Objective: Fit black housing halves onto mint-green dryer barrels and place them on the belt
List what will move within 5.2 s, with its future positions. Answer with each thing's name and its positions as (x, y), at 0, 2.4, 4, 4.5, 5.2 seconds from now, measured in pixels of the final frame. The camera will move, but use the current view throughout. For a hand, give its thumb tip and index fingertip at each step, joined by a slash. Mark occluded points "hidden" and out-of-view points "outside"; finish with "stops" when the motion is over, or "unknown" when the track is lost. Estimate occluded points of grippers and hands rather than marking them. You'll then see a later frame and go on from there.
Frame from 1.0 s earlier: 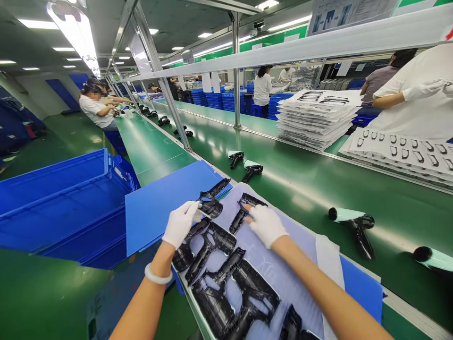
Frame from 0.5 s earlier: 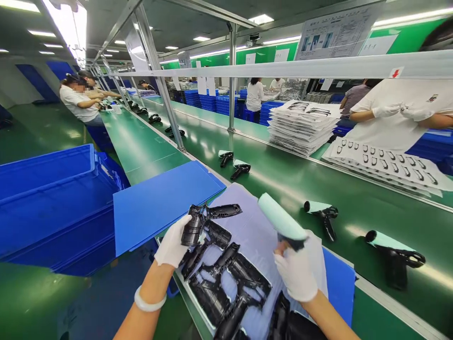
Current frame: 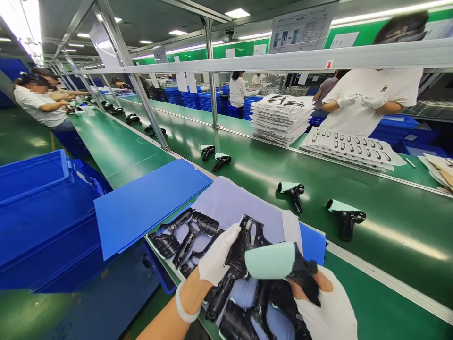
mint-green and black dryer housing half: (282, 263) (295, 280) (301, 301) (312, 318) (303, 328)
mint-green and black dryer housing half: hidden (297, 296) (303, 285) (315, 302) (314, 319)

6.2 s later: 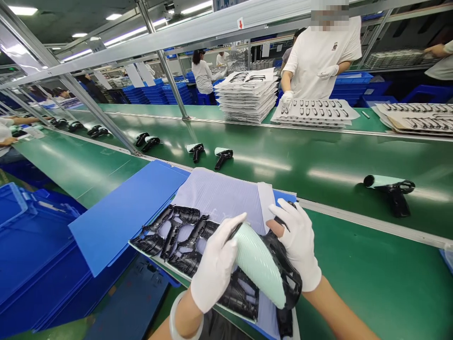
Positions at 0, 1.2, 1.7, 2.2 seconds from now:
mint-green and black dryer housing half: (265, 264) (262, 265) (264, 264) (302, 159)
mint-green and black dryer housing half: (277, 262) (270, 259) (268, 259) (303, 160)
left hand: (237, 233)/(245, 215) (230, 230)/(245, 216) (246, 237)/(251, 217) (234, 306)/(233, 297)
right hand: (272, 217)/(264, 215) (270, 232)/(264, 240) (285, 243)/(279, 232) (300, 170)/(305, 172)

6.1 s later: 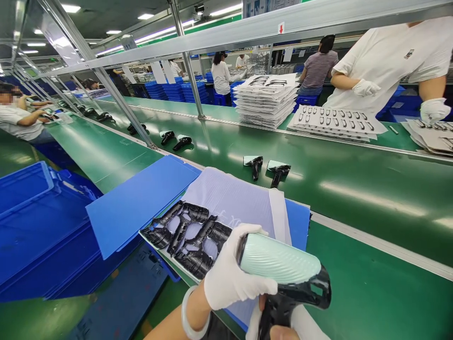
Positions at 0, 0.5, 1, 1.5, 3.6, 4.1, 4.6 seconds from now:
mint-green and black dryer housing half: (285, 272) (289, 280) (300, 293) (299, 294) hidden (297, 179) (297, 179)
mint-green and black dryer housing half: (286, 257) (295, 267) (329, 284) (322, 287) hidden (298, 181) (298, 181)
mint-green and black dryer housing half: (194, 257) (194, 257) (194, 257) (194, 257) (194, 257) (186, 262) hidden
left hand: (279, 293)/(259, 230) (278, 281)/(262, 232) (293, 319)/(269, 238) (297, 329)/(268, 232) (186, 252)/(183, 273) (185, 253)/(179, 273) unknown

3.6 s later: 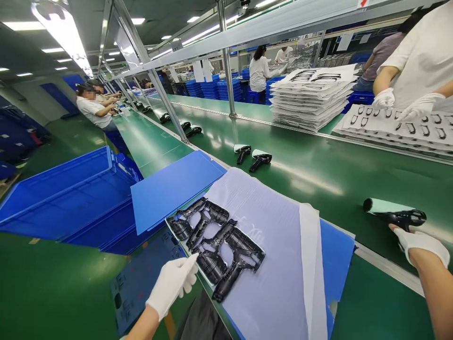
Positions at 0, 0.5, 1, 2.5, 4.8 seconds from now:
mint-green and black dryer housing half: (212, 262) (200, 264) hidden (239, 267) (260, 289)
mint-green and black dryer housing half: (214, 214) (214, 214) (206, 215) (263, 250) (268, 272)

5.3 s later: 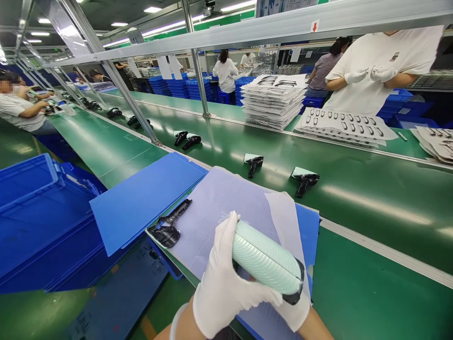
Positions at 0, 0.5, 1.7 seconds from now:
mint-green and black dryer housing half: (268, 264) (267, 277) (262, 275)
mint-green and black dryer housing half: (272, 252) (274, 264) (281, 271)
left hand: (277, 296)/(230, 211) (260, 271)/(246, 218) (273, 293)/(245, 221)

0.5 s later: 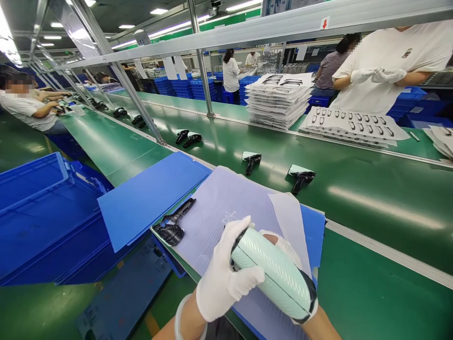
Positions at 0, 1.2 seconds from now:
mint-green and black dryer housing half: (279, 265) (286, 272)
left hand: (264, 272)/(250, 218) (278, 294)/(250, 221)
right hand: (264, 244)/(259, 253) (288, 225)/(289, 214)

